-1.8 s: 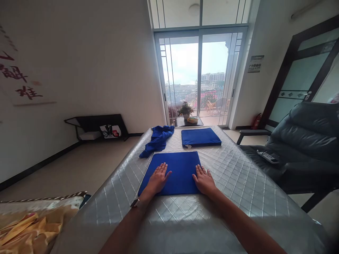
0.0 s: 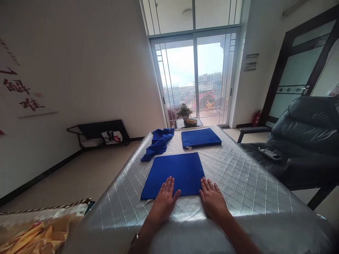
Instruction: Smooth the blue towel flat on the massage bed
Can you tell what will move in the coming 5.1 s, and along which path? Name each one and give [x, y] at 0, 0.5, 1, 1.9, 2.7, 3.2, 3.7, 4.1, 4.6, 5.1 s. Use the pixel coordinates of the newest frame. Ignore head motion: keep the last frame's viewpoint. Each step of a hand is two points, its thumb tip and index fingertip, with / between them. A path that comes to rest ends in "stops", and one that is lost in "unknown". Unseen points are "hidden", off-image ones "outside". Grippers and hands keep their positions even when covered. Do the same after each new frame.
left hand: [179, 192]/[175, 179] [192, 201]/[191, 186] [159, 198]/[155, 186] [154, 196]/[152, 187] [155, 196]/[151, 187] [197, 182]/[196, 173] [183, 179]/[180, 170] [159, 179]/[154, 172] stops
right hand: [201, 191]/[201, 180] [202, 191]/[201, 180] [202, 191]/[201, 180] [203, 191]/[202, 180] [195, 175]/[198, 167] stops

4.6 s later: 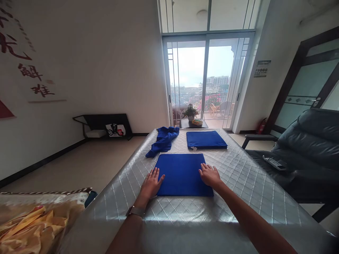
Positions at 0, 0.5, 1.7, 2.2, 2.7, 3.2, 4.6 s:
left hand: [163, 177]/[160, 169] [162, 177]/[159, 170] [183, 166]/[178, 161] [168, 166]/[162, 161] [168, 165]/[163, 161] [167, 165]/[160, 161] [172, 158]/[166, 154]
right hand: [200, 170]/[201, 164] [199, 166]/[202, 160] [199, 166]/[201, 160] [199, 166]/[201, 160] [198, 161]/[200, 156] stops

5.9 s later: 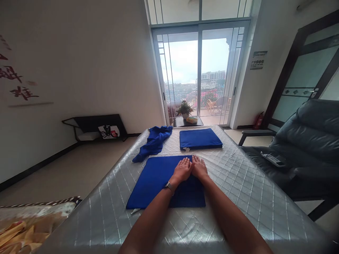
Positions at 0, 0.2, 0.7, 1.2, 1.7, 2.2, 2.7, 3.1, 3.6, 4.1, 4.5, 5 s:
left hand: [193, 165]/[190, 160] [185, 161]/[180, 157] [156, 163]/[151, 160] [183, 172]/[182, 164] [157, 171]/[152, 165] [151, 173]/[147, 168] [151, 174]/[147, 169] [150, 174]/[146, 169] [163, 173]/[162, 166] [190, 175]/[187, 167] [155, 177]/[150, 170] [150, 179]/[146, 173]

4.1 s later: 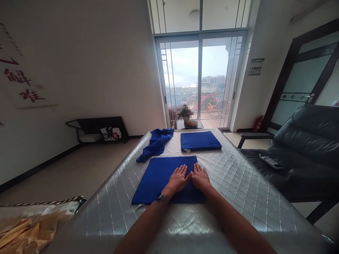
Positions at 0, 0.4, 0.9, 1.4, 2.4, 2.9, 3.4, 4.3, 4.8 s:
left hand: [191, 174]/[187, 167] [158, 176]/[153, 170] [153, 178]/[149, 172] [154, 178]/[149, 173] [169, 185]/[166, 176] [153, 188]/[148, 179] [151, 187]/[150, 178] [170, 195]/[169, 183] unknown
right hand: [192, 172]/[195, 165] [191, 171]/[195, 164] [192, 172]/[195, 164] [192, 180]/[196, 171] [192, 180]/[195, 171] [194, 184]/[196, 174] unknown

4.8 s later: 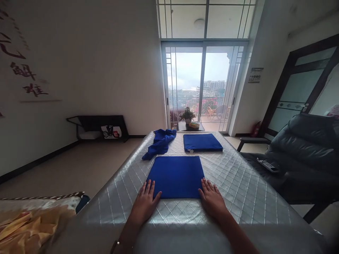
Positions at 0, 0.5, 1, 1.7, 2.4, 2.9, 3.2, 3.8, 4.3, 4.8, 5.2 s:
right hand: [200, 190]/[202, 180] [201, 190]/[202, 180] [199, 185]/[200, 175] [195, 178]/[199, 170] [195, 178]/[199, 170] [195, 178]/[199, 170] [195, 178]/[199, 170] [194, 170]/[197, 163] stops

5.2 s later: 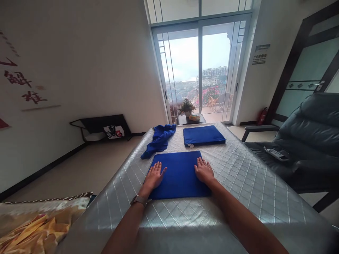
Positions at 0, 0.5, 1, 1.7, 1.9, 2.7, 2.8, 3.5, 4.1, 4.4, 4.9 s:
left hand: [166, 169]/[161, 163] [162, 169]/[155, 164] [162, 169]/[155, 165] [172, 170]/[167, 163] [194, 168]/[190, 161] [171, 158]/[166, 155] [166, 159]/[161, 155] [162, 160]/[156, 157] [183, 167]/[182, 159] [189, 173]/[186, 163] [163, 171]/[156, 165]
right hand: [195, 166]/[198, 159] [195, 166]/[198, 159] [194, 158]/[197, 153] [194, 157]/[198, 151] [195, 157]/[197, 151] [195, 157]/[197, 152] [195, 157]/[197, 152] [193, 160]/[197, 154] stops

